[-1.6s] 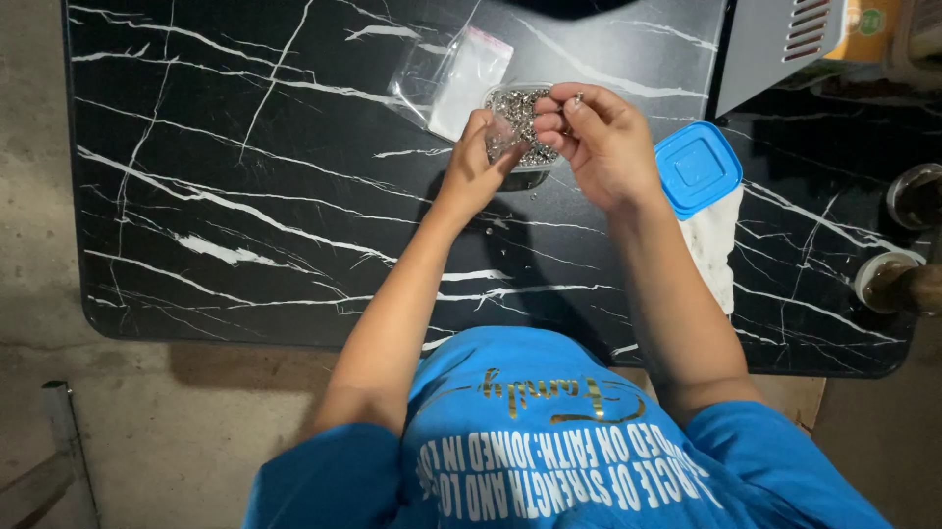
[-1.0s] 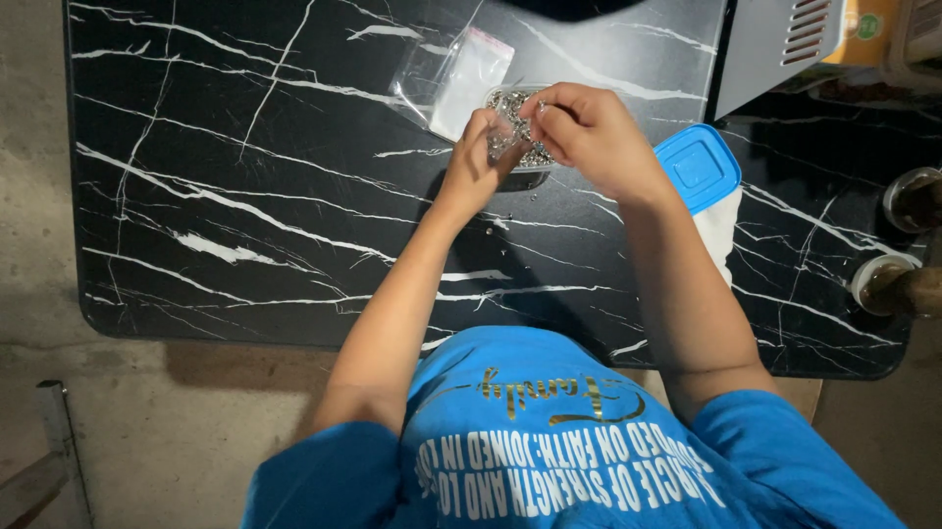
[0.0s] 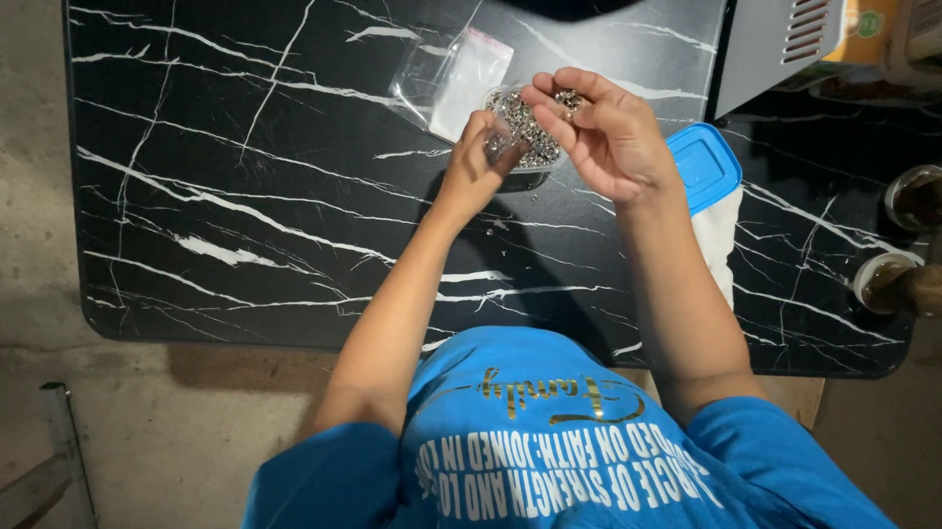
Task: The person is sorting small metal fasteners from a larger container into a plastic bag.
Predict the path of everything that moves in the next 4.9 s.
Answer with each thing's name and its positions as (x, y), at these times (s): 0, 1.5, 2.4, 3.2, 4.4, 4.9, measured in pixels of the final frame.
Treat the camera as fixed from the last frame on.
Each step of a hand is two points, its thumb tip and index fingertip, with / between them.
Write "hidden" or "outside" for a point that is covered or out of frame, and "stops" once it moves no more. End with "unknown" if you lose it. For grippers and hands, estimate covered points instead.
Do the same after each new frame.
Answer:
small clear plastic bag of fasteners: (502, 137) (500, 139) (449, 149) stops
small bunch of dark metal fasteners: (568, 100) (563, 100) (611, 132) hidden hidden (609, 110)
left hand: (528, 148)/(507, 136) (531, 151)/(509, 133) (476, 152)/(454, 142) (480, 158)/(460, 140) (481, 162)/(461, 146) (480, 156)/(459, 138)
right hand: (576, 110)/(557, 79) (531, 106)/(538, 90) (629, 109)/(605, 109) (601, 75)/(616, 72) (599, 116)/(598, 90) (531, 210)/(533, 197)

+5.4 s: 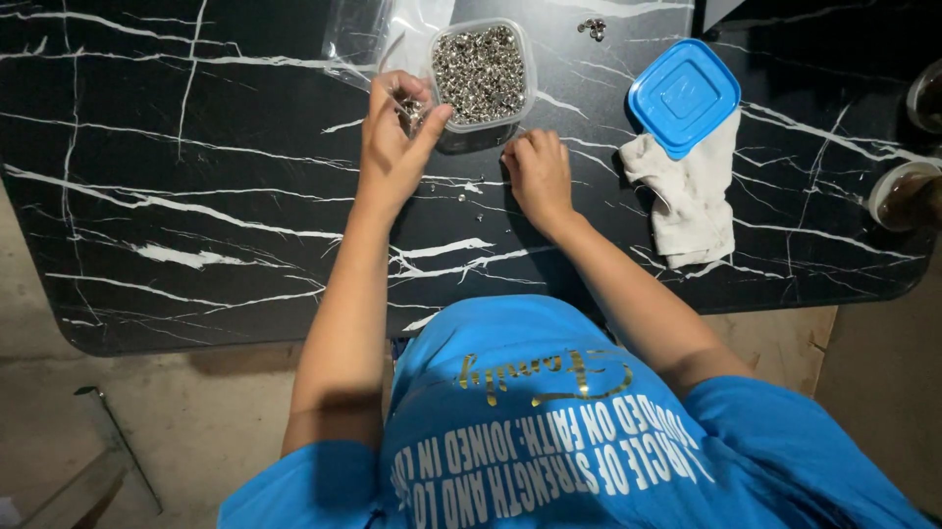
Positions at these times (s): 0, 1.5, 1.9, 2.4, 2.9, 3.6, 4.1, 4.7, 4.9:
small clear plastic bag of fasteners: (412, 109) (418, 113) (416, 109) (418, 106) (415, 110) (444, 118) (446, 113) (440, 112) (435, 114)
small metal fastener: (505, 156) (614, 23) hidden hidden hidden hidden hidden hidden hidden
small metal fastener: (480, 179) (480, 179) (480, 179) (476, 173) (504, 137) (499, 75) hidden hidden hidden
left hand: (448, 111)/(420, 92) (454, 114)/(427, 94) (454, 110)/(427, 93) (454, 106)/(426, 87) (449, 107)/(420, 92) (483, 118)/(452, 94) (482, 114)/(450, 91) (474, 110)/(442, 86) (472, 113)/(438, 91)
right hand: (505, 159)/(511, 152) (631, 24)/(636, 12) (618, 24)/(623, 10) (492, 185)/(479, 170) (514, 135)/(509, 136) (523, 78)/(518, 68) (542, 56)/(541, 57) (501, 148)/(502, 137) (497, 160)/(499, 160)

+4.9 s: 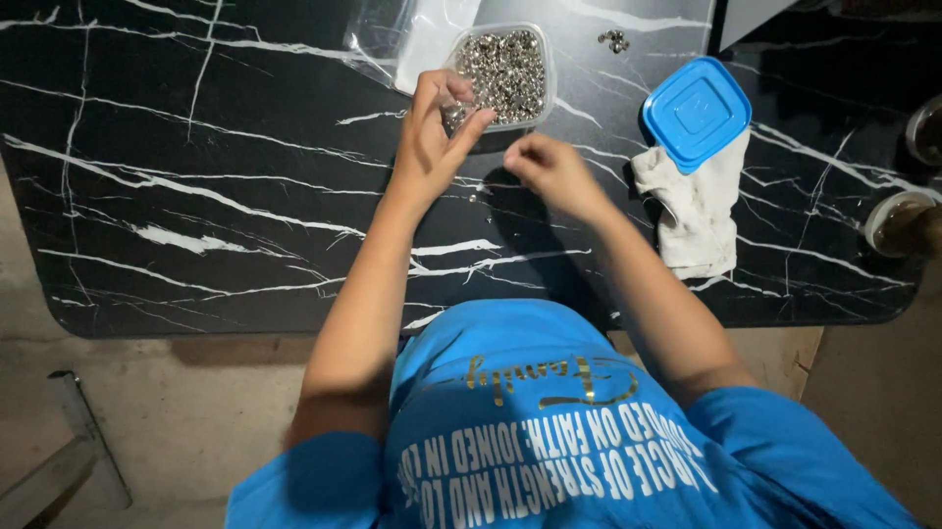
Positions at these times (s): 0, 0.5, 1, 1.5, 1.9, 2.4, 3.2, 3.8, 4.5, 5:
small metal fastener: (509, 157) (540, 78) hidden hidden hidden hidden hidden hidden hidden hidden
small metal fastener: (473, 198) (473, 198) (473, 198) (469, 195) (483, 192) (608, 40) hidden hidden hidden hidden
small metal fastener: (447, 185) (447, 185) (447, 185) (447, 185) (447, 185) (447, 185) (445, 177) (624, 64) (646, 46) hidden
right hand: (509, 163)/(511, 163) (557, 77)/(543, 74) (548, 87)/(541, 80) (476, 206)/(473, 194) (485, 199)/(489, 189) (606, 51)/(612, 45) (457, 189)/(447, 180) (626, 64)/(624, 71) (644, 43)/(644, 47) (598, 79)/(593, 59)

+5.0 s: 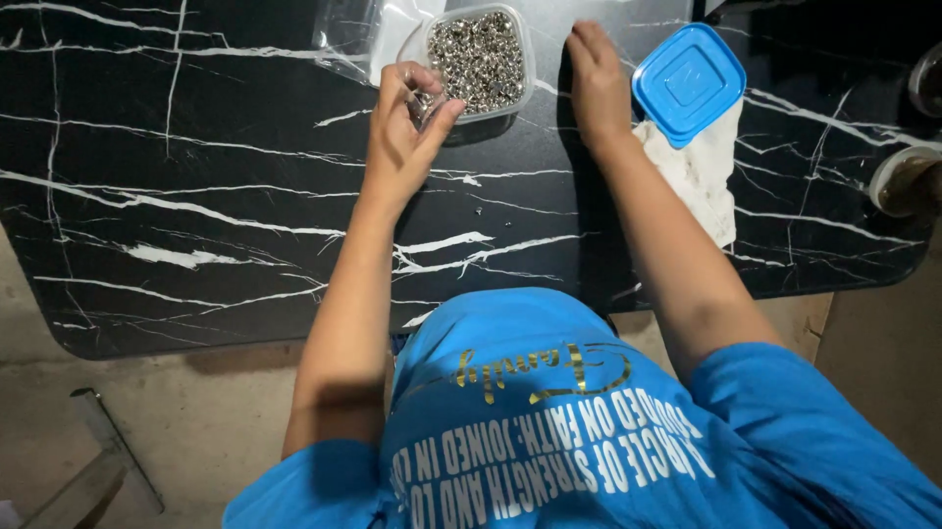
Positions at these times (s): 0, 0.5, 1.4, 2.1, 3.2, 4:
small metal fastener: (478, 210) (478, 210) (567, 108) (566, 93) hidden hidden
small metal fastener: (508, 223) (508, 223) (508, 223) (508, 223) (505, 219) (517, 164)
right hand: (580, 58)/(574, 37) (494, 194)/(496, 204) (568, 117)/(567, 109) (579, 100)/(577, 86) (508, 226)/(505, 216) (526, 173)/(521, 165)

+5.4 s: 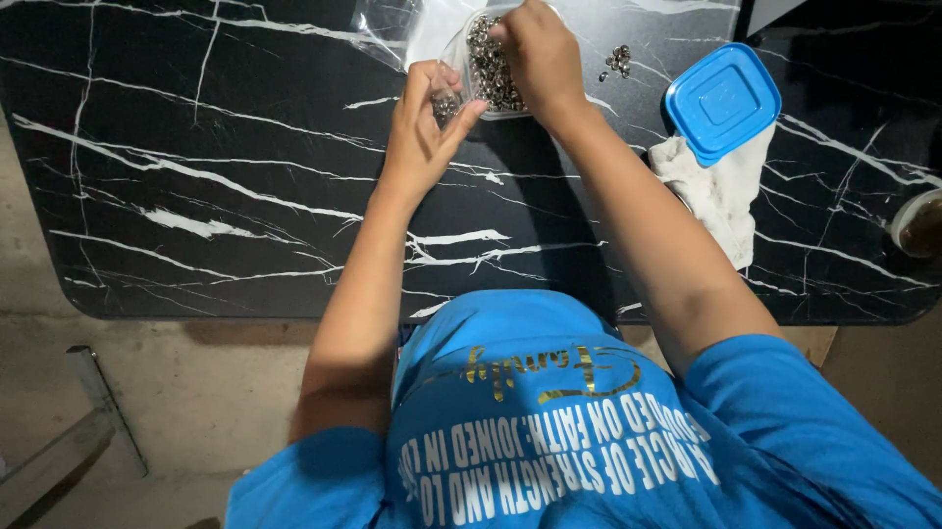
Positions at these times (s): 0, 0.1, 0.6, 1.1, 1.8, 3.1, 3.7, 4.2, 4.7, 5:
small clear plastic bag of fasteners: (446, 106) (447, 103) (448, 102) (453, 101) (454, 101) (453, 101) (455, 97) (471, 93) stops
handful of silver metal fasteners: hidden hidden (558, 20) (558, 35) (549, 52) (551, 54) (562, 64) (558, 57) (552, 47) (569, 53)
left hand: (486, 106)/(449, 83) (484, 104)/(445, 81) (487, 104)/(449, 77) (490, 105)/(453, 78) (489, 106)/(452, 79) (493, 105)/(454, 85) (493, 102)/(454, 79) (500, 100)/(470, 71) (511, 105)/(481, 74) (505, 106)/(475, 76)
right hand: (495, 32)/(507, 30) (512, 8)/(522, 12) outside outside (553, 23)/(531, 10) (543, 29)/(523, 23) (544, 26)/(528, 25) (555, 19)/(540, 26) (505, 49)/(504, 53) outside/(541, 7)

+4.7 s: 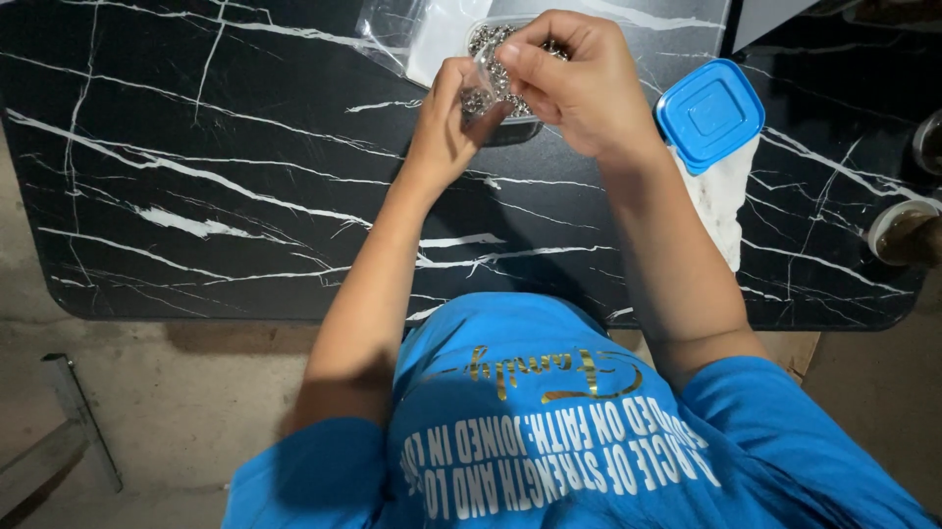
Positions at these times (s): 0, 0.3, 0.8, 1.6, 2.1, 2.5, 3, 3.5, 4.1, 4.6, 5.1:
handful of silver metal fasteners: (558, 53) (572, 61) (585, 81) (570, 49) (563, 50) (572, 63) hidden hidden (584, 74) (585, 62) (586, 46)
right hand: (512, 53)/(510, 57) (581, 8)/(545, 16) (572, 32)/(550, 20) outside/(548, 9) (566, 20)/outside (564, 23)/(544, 10) (542, 33)/(529, 32) (538, 34)/(518, 31) (566, 19)/(547, 0) (573, 9)/(548, 23) (543, 37)/(521, 32)

